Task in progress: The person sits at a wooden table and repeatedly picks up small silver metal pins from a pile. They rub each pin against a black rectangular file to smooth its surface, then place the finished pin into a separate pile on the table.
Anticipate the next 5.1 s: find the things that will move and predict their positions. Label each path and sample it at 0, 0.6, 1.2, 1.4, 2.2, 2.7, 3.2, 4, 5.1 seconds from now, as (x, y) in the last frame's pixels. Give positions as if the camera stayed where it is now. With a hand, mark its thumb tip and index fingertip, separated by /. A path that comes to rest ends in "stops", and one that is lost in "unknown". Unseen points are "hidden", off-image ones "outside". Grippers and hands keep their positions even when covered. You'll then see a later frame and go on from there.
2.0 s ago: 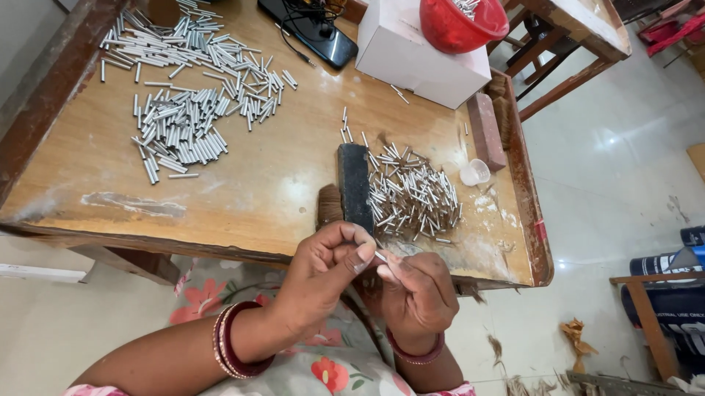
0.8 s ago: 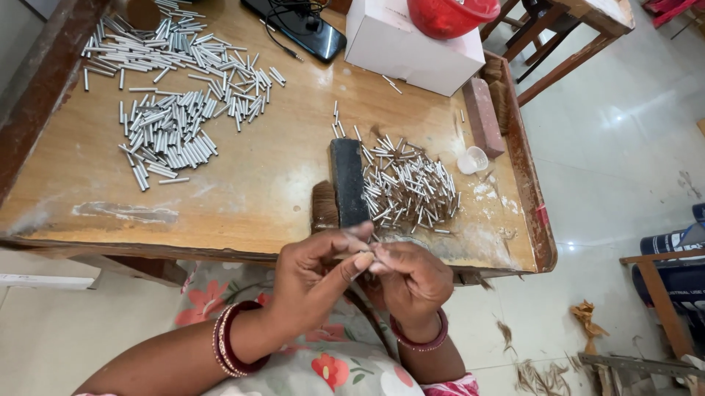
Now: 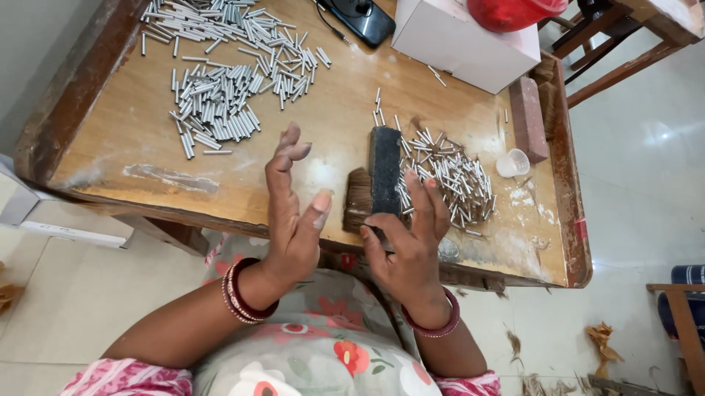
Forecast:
small silver metal tube: hidden hidden hidden hidden hidden (417, 242) (415, 253) (418, 258) hidden
tuft of brown bristles: hidden hidden (396, 239) (398, 237) (410, 236) (428, 251) hidden hidden hidden
left hand: (321, 201)/(304, 144) (349, 230)/(345, 220) (394, 250)/(386, 250) (395, 247)/(383, 252) (364, 157)/(376, 144) (402, 231)/(408, 234) (403, 248)/(408, 245) (404, 253)/(409, 256) (332, 204)/(317, 161)
right hand: (367, 227)/(374, 222) (364, 224)/(368, 222) (394, 259)/(402, 236) (394, 251)/(401, 242) (430, 246)/(433, 238) (438, 258)/(437, 247) (414, 254)/(430, 253) (415, 257)/(427, 254) (356, 229)/(360, 223)

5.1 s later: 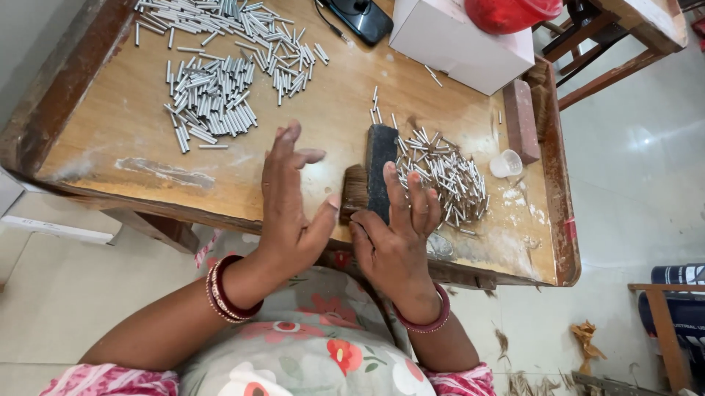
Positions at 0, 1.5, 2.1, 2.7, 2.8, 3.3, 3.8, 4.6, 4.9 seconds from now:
small silver metal tube: hidden hidden hidden hidden hidden (413, 234) (411, 244) (411, 250) (412, 252)
tuft of brown bristles: hidden hidden (401, 239) (418, 236) (416, 234) (423, 241) hidden hidden hidden
left hand: (331, 198)/(317, 154) (386, 238)/(377, 239) (357, 196)/(360, 183) (302, 98)/(307, 93) (356, 150)/(372, 137) (401, 224)/(404, 224) (400, 239)/(407, 236) (403, 249)/(406, 252) (402, 251)/(411, 255)
right hand: (354, 223)/(357, 218) (390, 250)/(397, 222) (411, 243)/(412, 236) (429, 246)/(428, 241) (425, 248)/(426, 242) (433, 250)/(428, 239) (411, 250)/(429, 248) (412, 254)/(423, 253) (413, 253)/(422, 256)

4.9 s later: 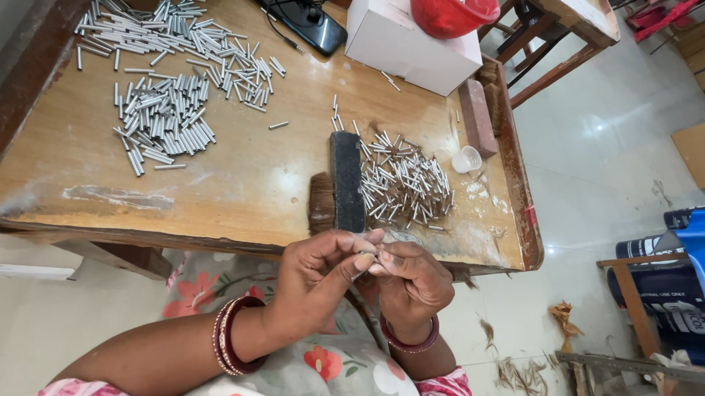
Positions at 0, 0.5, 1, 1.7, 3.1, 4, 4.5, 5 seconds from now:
small silver metal tube: (374, 256) (367, 242) hidden hidden hidden hidden hidden hidden
small silver metal tube: (279, 124) (279, 124) (279, 124) (279, 124) (279, 124) (364, 239) (367, 252) (370, 254)
left hand: (364, 256)/(373, 260) (352, 242)/(357, 232) (343, 238)/(329, 176) (306, 234)/(303, 206) (342, 215)/(339, 205) (357, 229)/(361, 232) (355, 241)/(359, 239) (357, 249)/(359, 247)
right hand: (377, 257)/(386, 260) (372, 244)/(380, 247) (348, 239)/(358, 229) (317, 225)/(321, 223) (377, 250)/(380, 247) (392, 253)/(388, 245) (388, 264)/(399, 260) (378, 259)/(392, 258)

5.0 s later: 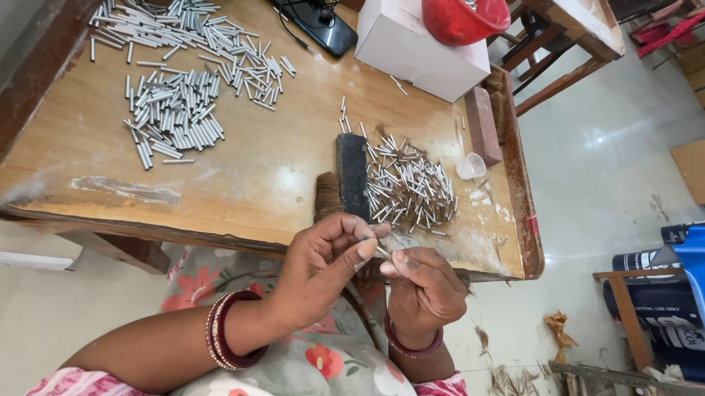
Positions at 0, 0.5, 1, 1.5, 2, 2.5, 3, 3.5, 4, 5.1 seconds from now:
bunch of silver metal tubes: (169, 27) (169, 27) (169, 27) (193, 18) (199, 43) (204, 101) (204, 133) stops
left hand: (367, 247)/(369, 245) (370, 254)/(372, 253) (295, 108)/(288, 80) (253, 9)/outside (246, 54)/(244, 44) (252, 102)/(244, 95) (321, 163)/(316, 131) (367, 259)/(351, 178) (330, 209)/(337, 164) (310, 228)/(293, 182)
right hand: (387, 257)/(401, 257) (383, 260)/(393, 257) (413, 196)/(437, 179) (406, 196)/(437, 173) (411, 197)/(436, 176) (405, 191)/(432, 174) (408, 199)/(432, 181) (365, 247)/(374, 236) (334, 252)/(337, 213) (336, 239)/(337, 235)

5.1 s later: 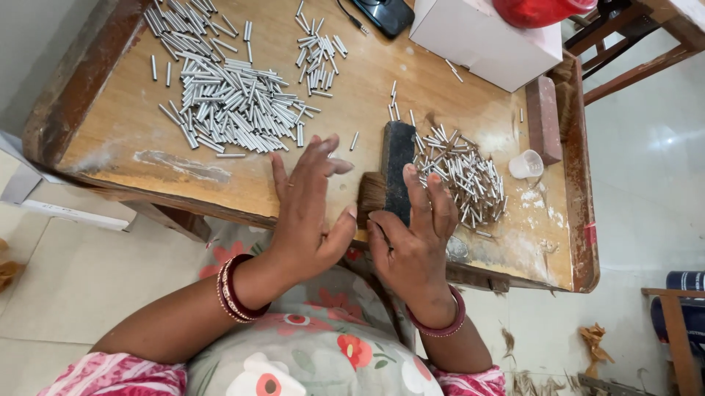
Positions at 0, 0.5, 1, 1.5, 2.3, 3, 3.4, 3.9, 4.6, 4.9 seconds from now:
small silver metal tube: (326, 139) (326, 139) (326, 139) (326, 139) (387, 196) (438, 242) (438, 252) (441, 258) (431, 250) hidden
tuft of brown bristles: hidden hidden (406, 232) (397, 235) (427, 233) (443, 249) hidden hidden hidden hidden
left hand: (350, 206)/(337, 156) (368, 223)/(362, 215) (401, 237)/(387, 241) (379, 221)/(378, 228) (320, 140)/(321, 126) (422, 228)/(424, 230) (420, 241)/(424, 242) (420, 246)/(423, 246) (417, 248)/(423, 249) (372, 238)/(387, 154)
right hand: (373, 220)/(375, 216) (381, 215)/(385, 212) (409, 242)/(416, 236) (423, 252)/(429, 237) (445, 251)/(445, 243) (456, 259)/(450, 247) (439, 258)/(454, 257) (437, 261)/(455, 257) (430, 244)/(438, 245) (422, 222)/(438, 204)

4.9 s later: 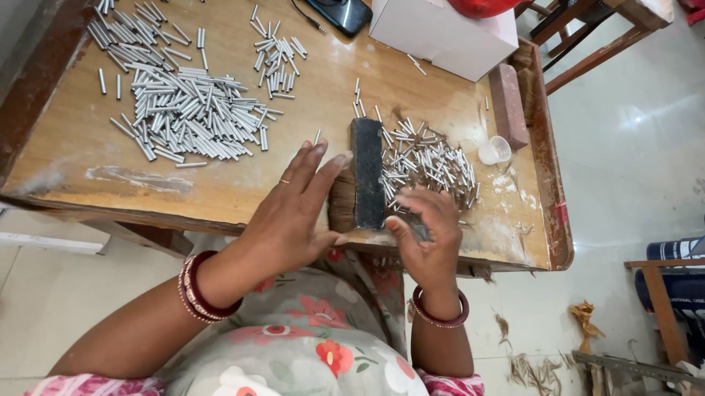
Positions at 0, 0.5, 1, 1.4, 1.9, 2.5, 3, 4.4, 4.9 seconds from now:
small silver metal tube: (317, 136) (317, 136) (317, 136) (317, 136) (317, 136) (317, 136) hidden (391, 247) (387, 250)
tuft of brown bristles: hidden hidden hidden (348, 219) (373, 233) (387, 231) (392, 228) hidden hidden
left hand: (340, 239)/(343, 155) (334, 198)/(315, 145) (323, 230)/(324, 207) (330, 221)/(328, 217) (365, 240)/(357, 241) (360, 186)/(349, 180) (346, 181)/(368, 165) (374, 242)/(377, 241) (374, 247)/(379, 248)
right hand: (388, 218)/(401, 200) (362, 230)/(377, 225) (339, 221)/(342, 219) (361, 214)/(362, 213) (377, 241)/(384, 237) (400, 239)/(400, 232) (415, 237)/(413, 230) (399, 250)/(412, 250) (393, 248)/(398, 245)

